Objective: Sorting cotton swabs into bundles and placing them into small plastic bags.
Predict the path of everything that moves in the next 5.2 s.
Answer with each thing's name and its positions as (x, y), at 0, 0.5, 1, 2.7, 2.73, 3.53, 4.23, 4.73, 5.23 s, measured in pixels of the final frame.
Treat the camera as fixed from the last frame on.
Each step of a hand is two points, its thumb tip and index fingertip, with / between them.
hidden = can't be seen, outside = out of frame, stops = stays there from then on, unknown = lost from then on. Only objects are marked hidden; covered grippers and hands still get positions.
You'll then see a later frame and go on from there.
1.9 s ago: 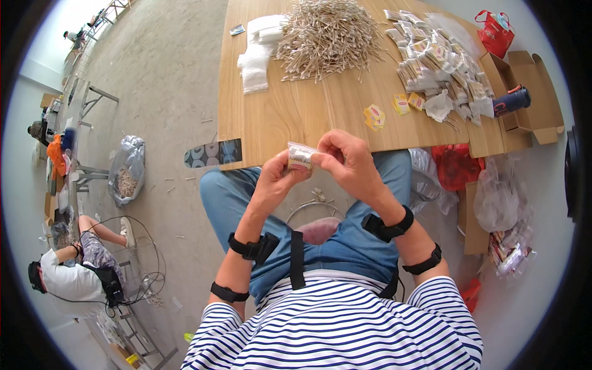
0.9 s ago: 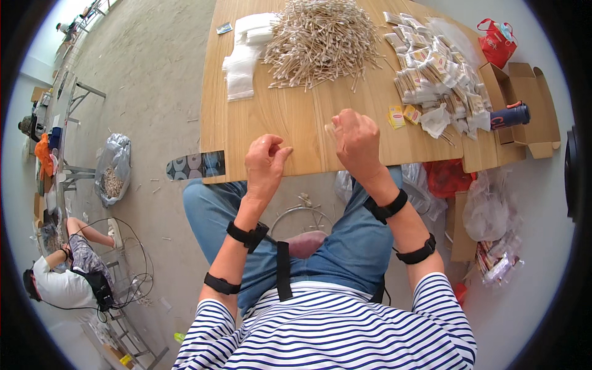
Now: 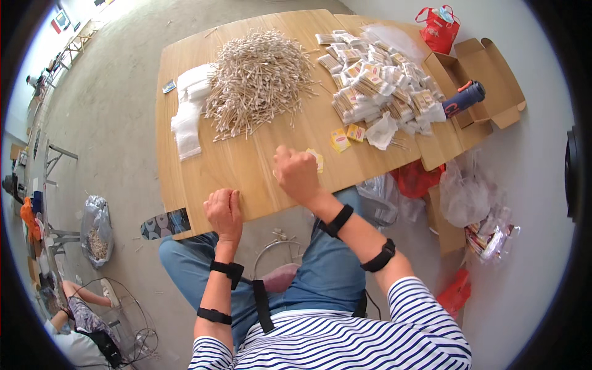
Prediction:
small labeled bag of cotton swabs: (275, 169) (286, 172) (271, 174) (310, 215) (310, 215) (303, 223) (285, 213) (326, 192) (355, 177)
left hand: (236, 194)/(233, 198) (235, 191)/(232, 198) (235, 191)/(232, 197) (295, 216)/(297, 212) (296, 217)/(298, 212) (277, 202)/(287, 210) (250, 195)/(265, 204) (234, 206)/(246, 213) (259, 200)/(259, 202)
right hand: (278, 165)/(281, 165) (298, 144)/(300, 153) (279, 163)/(285, 166) (312, 193)/(314, 199) (311, 193)/(313, 199) (306, 190)/(311, 200) (295, 183)/(302, 190) (266, 173)/(269, 174) (366, 158)/(362, 160)

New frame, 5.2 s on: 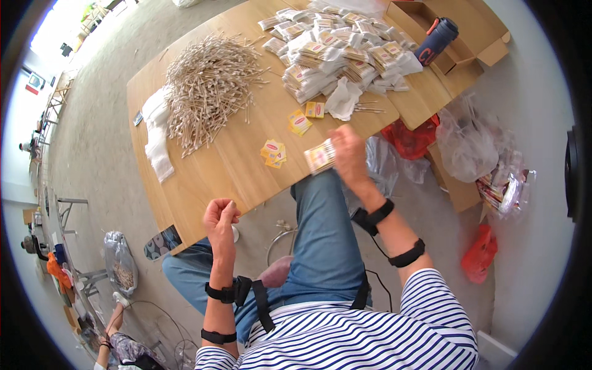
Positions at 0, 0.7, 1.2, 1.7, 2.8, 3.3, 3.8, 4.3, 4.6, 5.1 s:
small labeled bag of cotton swabs: (320, 156) (351, 119) stops
crumpled white tissue: (342, 99) (338, 100) (288, 181) (361, 355) (402, 314) (346, 228) (357, 287) (372, 336) (374, 318) hidden
left hand: (232, 202)/(233, 204) (254, 204)/(253, 203) (277, 192)/(269, 180) (265, 287)/(273, 259) (279, 227)/(279, 215) (331, 254)/(330, 228) (343, 317)/(347, 311) (355, 329)/(355, 322) (363, 317)/(361, 312) (369, 306)/(379, 303)
right hand: (332, 133)/(331, 135) (349, 100)/(343, 86) (301, 182)/(296, 173) (413, 218)/(409, 242) (341, 213)/(350, 209) (351, 230)/(350, 226) (369, 294)/(368, 288) (371, 344)/(362, 341) (371, 325)/(367, 323) (372, 310)/(370, 304)

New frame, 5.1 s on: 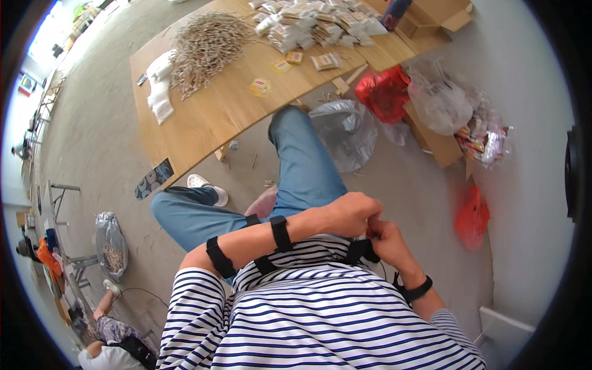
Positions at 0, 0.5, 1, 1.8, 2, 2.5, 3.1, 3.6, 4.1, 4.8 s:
fanned pile of yellow labels: (260, 87) (260, 87) (260, 87) (260, 87) (260, 87) (260, 87) (258, 83) (254, 80) (252, 75) (235, 64)
small pile of yellow labels: (281, 66) (281, 66) (281, 66) (281, 66) (281, 66) (281, 66) (276, 66) (273, 67) (268, 68) (250, 59)
left hand: (362, 224)/(372, 221) (371, 221)/(376, 218) (372, 227)/(376, 223) (361, 228)/(367, 226) (348, 207)/(353, 202) (273, 133)/(260, 103) (281, 132)/(272, 94) (272, 132)/(255, 97) (273, 128)/(259, 94) (255, 107)/(240, 80)
right hand: (367, 236)/(364, 230) (371, 229)/(376, 227) (370, 236)/(370, 228) (363, 231)/(367, 227) (367, 226)/(369, 215) (295, 110)/(296, 87) (278, 97)/(281, 72) (276, 101)/(280, 74) (269, 113)/(277, 76) (244, 97)/(254, 66)

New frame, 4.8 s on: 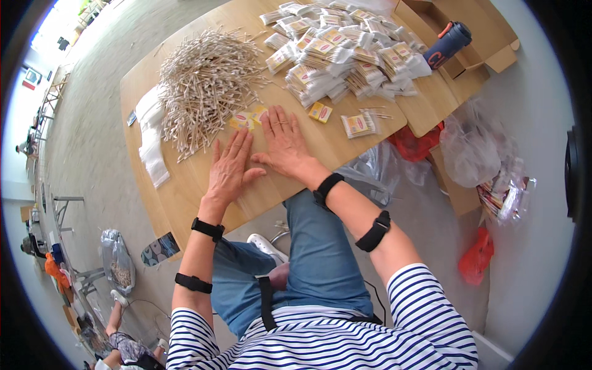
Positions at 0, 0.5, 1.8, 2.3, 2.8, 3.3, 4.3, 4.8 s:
small labeled bag of cotton swabs: (359, 124) (359, 124) (349, 127) (336, 111) stops
neat stack of yellow labels: (320, 112) (318, 111) (279, 108) stops
small bunch of loose cotton swabs: (377, 113) (377, 113) (377, 113) (369, 113) (373, 115) (362, 124) (367, 148) (375, 140)
left hand: (267, 175)/(249, 135) (284, 199)/(269, 157) (279, 197)/(266, 158) stops
right hand: (254, 157)/(267, 114) (317, 126)/(328, 117) (352, 132)/(348, 119) (369, 116)/(368, 110) (379, 116)/(377, 116) (369, 123)/(368, 124) (374, 142)/(369, 136) (377, 143)/(374, 140)

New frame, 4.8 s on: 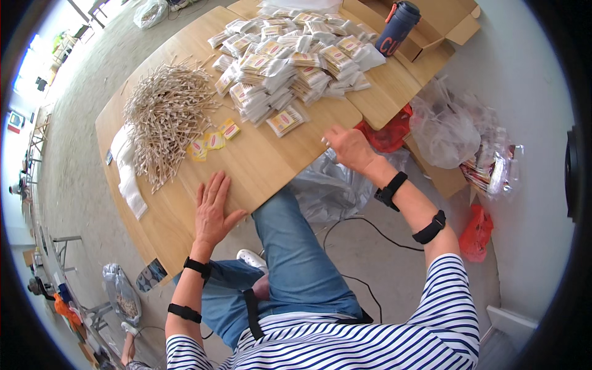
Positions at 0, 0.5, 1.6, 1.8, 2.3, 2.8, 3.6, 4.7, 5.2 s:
small labeled bag of cotton swabs: (285, 120) (285, 120) (283, 120) (300, 114) (308, 115) stops
small bunch of loose cotton swabs: (327, 142) (396, 86) (393, 81) stops
large clear zip bag: hidden hidden hidden hidden hidden outside outside (175, 249) (189, 239)
left hand: (245, 213)/(226, 178) (245, 215)/(225, 180) (245, 215)/(225, 181) (245, 216)/(226, 181) (248, 220)/(228, 185) (252, 231)/(231, 198) (250, 224)/(230, 192) (192, 269)/(218, 258) (209, 267)/(202, 258)
right hand: (335, 144)/(331, 141) (392, 88)/(392, 89) (278, 140)/(278, 134) (294, 136)/(293, 131) (329, 36)/(330, 34) (311, 22)/(311, 19) outside (228, 249)/(218, 250) (236, 248)/(234, 235)

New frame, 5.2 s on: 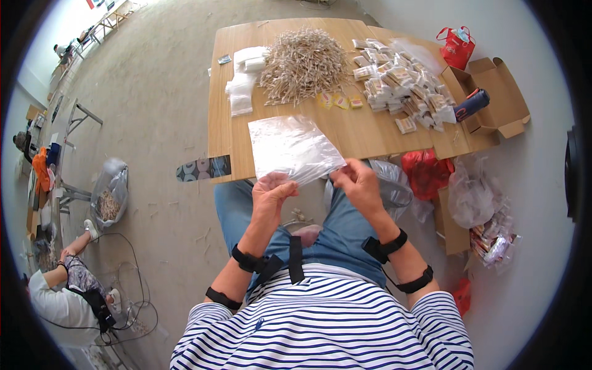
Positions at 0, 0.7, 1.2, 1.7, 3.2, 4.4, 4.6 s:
large clear zip bag: (292, 150) (308, 152) (307, 149) (312, 149) (344, 169) (333, 142) (335, 138)
left hand: (291, 184)/(285, 175) (287, 188)/(275, 182) (300, 182)/(295, 178) (308, 170)/(308, 169) (340, 161)/(341, 155) (333, 134)/(342, 115) (331, 150)/(313, 126)
right hand: (334, 174)/(337, 164) (323, 173)/(324, 179) (316, 176)/(322, 180) (347, 179)/(354, 185) (308, 177)/(306, 168) (321, 143)/(317, 140) (321, 136)/(315, 133)

